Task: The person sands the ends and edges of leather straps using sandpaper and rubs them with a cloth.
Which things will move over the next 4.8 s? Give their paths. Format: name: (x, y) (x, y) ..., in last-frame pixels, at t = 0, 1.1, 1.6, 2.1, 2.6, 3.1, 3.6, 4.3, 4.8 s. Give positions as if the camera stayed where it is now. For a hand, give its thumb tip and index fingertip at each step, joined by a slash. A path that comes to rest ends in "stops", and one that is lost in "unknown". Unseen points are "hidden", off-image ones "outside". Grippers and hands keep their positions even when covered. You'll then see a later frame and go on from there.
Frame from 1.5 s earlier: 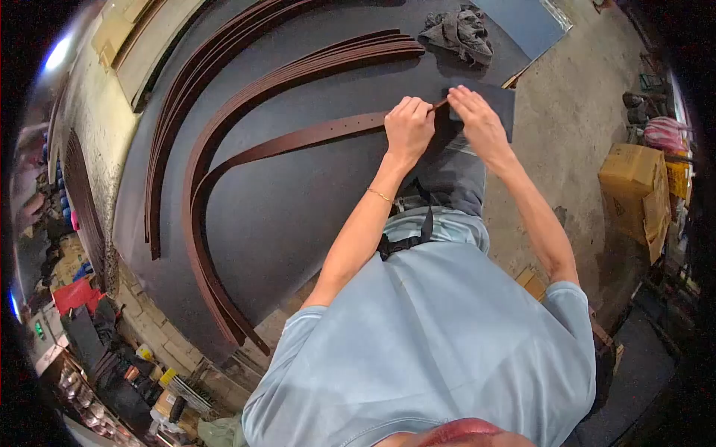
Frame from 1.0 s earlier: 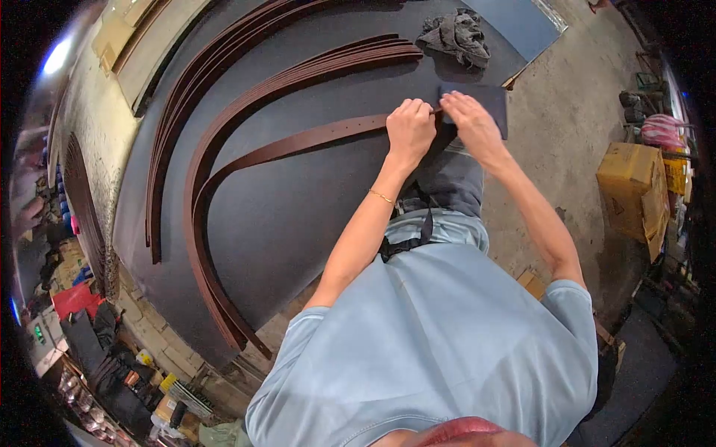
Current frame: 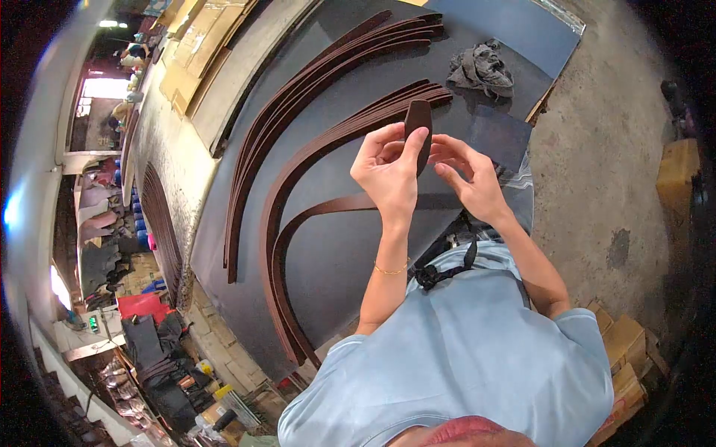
brown leather strap: (311, 211) (299, 207) (302, 202) (302, 202) (300, 205) stops
dark sandpaper sheet: (500, 136) (487, 135) (486, 128) (486, 127) (481, 128) (477, 129) (471, 137) (474, 129) (475, 125)
left hand: (420, 128)/(401, 116) (448, 156)/(444, 154) (455, 149)/(453, 148) (459, 145)/(455, 143) stops
right hand: (434, 168)/(431, 139) (487, 155)/(490, 126) (479, 138)/(478, 122) (487, 140)/(475, 130) (491, 134)/(462, 132) (488, 136)/(461, 132) (479, 142)/(460, 137) (481, 134)/(463, 127) (483, 130)/(466, 123)

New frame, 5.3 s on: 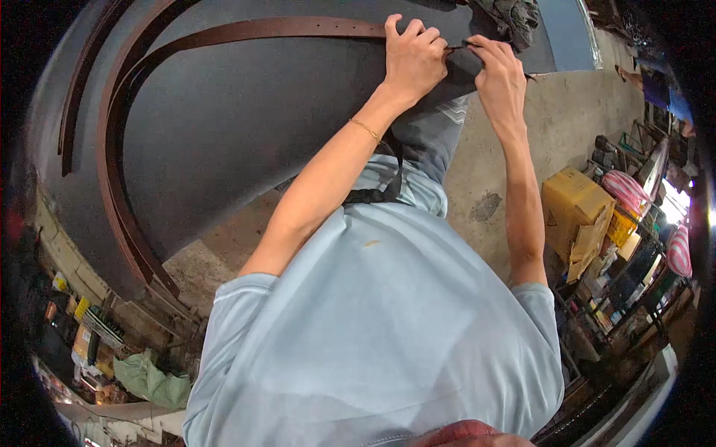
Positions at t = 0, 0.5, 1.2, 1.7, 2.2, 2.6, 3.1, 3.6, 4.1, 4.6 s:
brown leather strap: (158, 54) (154, 57) (154, 57) (150, 61) (146, 69) (125, 88) (118, 103) (120, 97) (112, 111) (108, 114)
dark sandpaper sheet: (483, 53) (481, 52) (470, 54) (481, 48) (485, 41) (480, 47) (499, 64) stops
left hand: (440, 50)/(442, 46) (442, 49)/(441, 46) (440, 51)/(440, 48) (444, 50)/(440, 46) (441, 60)/(447, 49) (449, 60)/(455, 53) (445, 59)/(453, 52) (447, 66)/(453, 58) (459, 61)/(461, 52) (466, 54)/(461, 45)
right hand: (483, 66)/(470, 46) (482, 64)/(471, 44) (479, 68)/(464, 49) (484, 65)/(472, 44) (489, 51)/(484, 36) (476, 58)/(483, 32) (465, 64)/(463, 42) (458, 55)/(458, 43) (467, 54)/(464, 40) (472, 35)/(465, 22)

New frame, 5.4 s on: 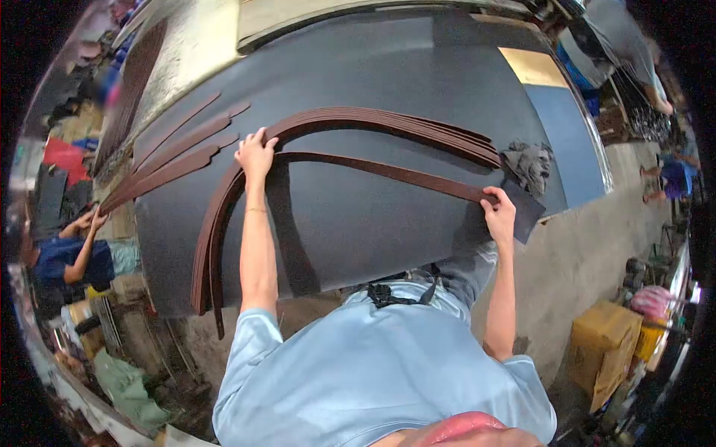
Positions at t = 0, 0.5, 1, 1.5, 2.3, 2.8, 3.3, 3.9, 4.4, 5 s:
brown leather strap: (319, 158) (324, 158) (306, 159) (306, 158) (304, 157) (289, 161) (282, 165) (272, 166) (282, 160) (264, 187)
left hand: (275, 138)/(263, 128) (273, 135)/(260, 125) (287, 150)/(269, 134) (283, 149)/(265, 137) unknown
right hand: (484, 201)/(487, 189) (484, 193)/(490, 178) (476, 169)/(500, 155) (480, 174)/(498, 159) (480, 171)/(496, 155) (481, 171)/(496, 156) (480, 171)/(497, 155) (473, 184)/(488, 170) (478, 173)/(485, 163) (387, 187)/(392, 161)

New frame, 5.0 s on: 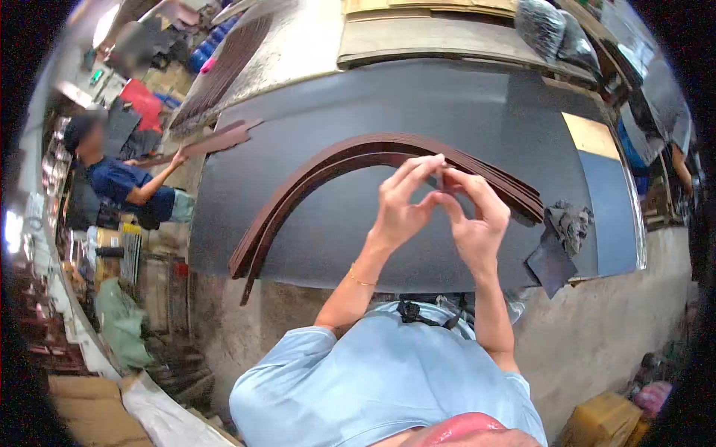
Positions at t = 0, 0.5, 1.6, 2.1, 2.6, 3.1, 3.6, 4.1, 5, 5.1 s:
brown leather strap: (352, 163) (400, 168) (435, 170) (436, 182) (447, 191) (453, 198) (447, 192) (460, 187) (438, 184) (436, 182)
dark sandpaper sheet: (550, 264) (550, 264) (550, 264) (550, 264) (549, 262) (534, 235) (522, 233) (525, 257) (556, 225) (551, 229)
left hand: (442, 190)/(441, 156) (465, 211)/(479, 187) (518, 234)/(529, 230) (521, 234)/(533, 219) (520, 211)/(525, 185) (520, 203)/(519, 184) (512, 195)/(515, 181) (529, 192)/(517, 218) (529, 221)/(531, 213) (529, 220)/(531, 213)
right hand: (445, 192)/(453, 170) (476, 225)/(483, 194) (535, 241)/(544, 230) (551, 239)/(559, 229) (553, 270)/(554, 251) (522, 261)/(553, 215) (523, 260)/(534, 217) (521, 274)/(524, 250) (543, 242)/(554, 209) (541, 248)/(550, 216)

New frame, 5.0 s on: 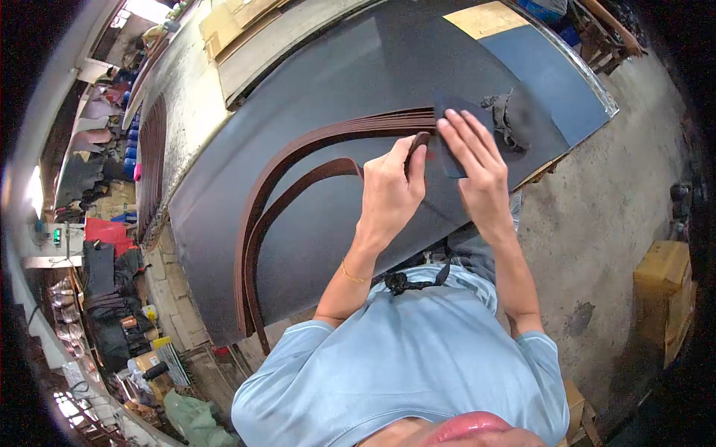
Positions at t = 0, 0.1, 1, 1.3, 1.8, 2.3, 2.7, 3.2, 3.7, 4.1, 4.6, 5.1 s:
brown leather strap: (304, 182) (302, 181) (292, 176) (285, 178) (284, 179) (283, 174) (287, 172) (289, 172) (295, 169) stops
dark sandpaper sheet: (461, 134) (453, 144) (485, 167) (485, 167) (485, 167) (485, 167) (476, 164) (508, 172) (487, 161) (445, 172) (435, 178) (535, 177)
left hand: (422, 151)/(422, 142) (422, 151)/(421, 142) (465, 182)/(459, 180) (451, 186)/(449, 180) (451, 194)/(449, 187) (447, 179)/(446, 173) (449, 171)/(446, 166) (450, 170)/(445, 165) (450, 169)/(446, 166) (450, 175)/(447, 173) (450, 174)/(446, 172) (452, 170)/(457, 160)
right hand: (456, 161)/(441, 122) (454, 170)/(433, 134) (474, 182)/(467, 166) (466, 182)/(465, 176) (469, 192)/(465, 181) (478, 192)/(480, 157) (497, 167)/(492, 153) (523, 172)/(521, 156) (514, 168)/(503, 143) (479, 185)/(459, 165) (485, 185)/(462, 162) (470, 174)/(479, 147)

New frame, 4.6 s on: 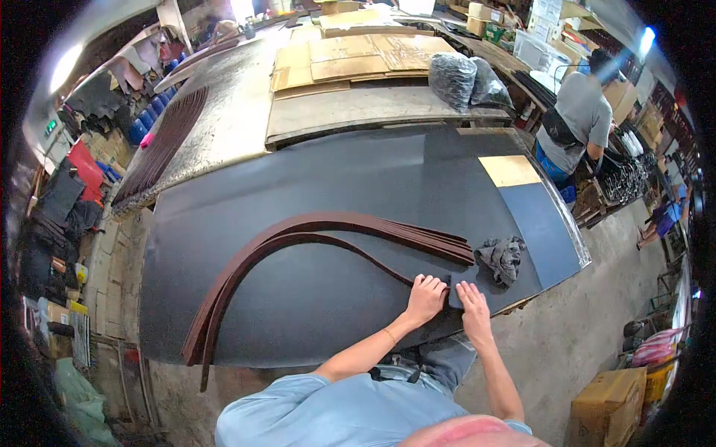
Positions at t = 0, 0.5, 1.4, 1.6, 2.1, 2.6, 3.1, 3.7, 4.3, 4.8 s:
brown leather strap: (310, 238) (319, 241) (359, 271) (374, 276) (400, 297) (403, 301) (405, 297) (416, 257) (343, 245) (319, 229)
dark sandpaper sheet: (461, 291) (537, 300) (537, 300) (537, 300) (537, 300) (537, 300) (537, 300) (537, 300) (479, 293) (472, 293)
left hand: (445, 292)/(443, 290) (450, 290)/(457, 282) (491, 282)/(476, 290) (488, 277)/(472, 288) (475, 256)/(480, 272) (478, 259)/(483, 275) (481, 267)/(485, 273) (480, 275)/(476, 274) (471, 281)/(474, 272) (447, 287)/(446, 284)
right hand: (471, 308)/(460, 285) (463, 296)/(477, 277) (487, 285)/(494, 264) (501, 279)/(498, 258) (479, 273)/(485, 256) (484, 278)/(487, 259) (490, 274)/(487, 261) (503, 270)/(492, 267) (480, 277)/(487, 265) (470, 293)/(477, 273)

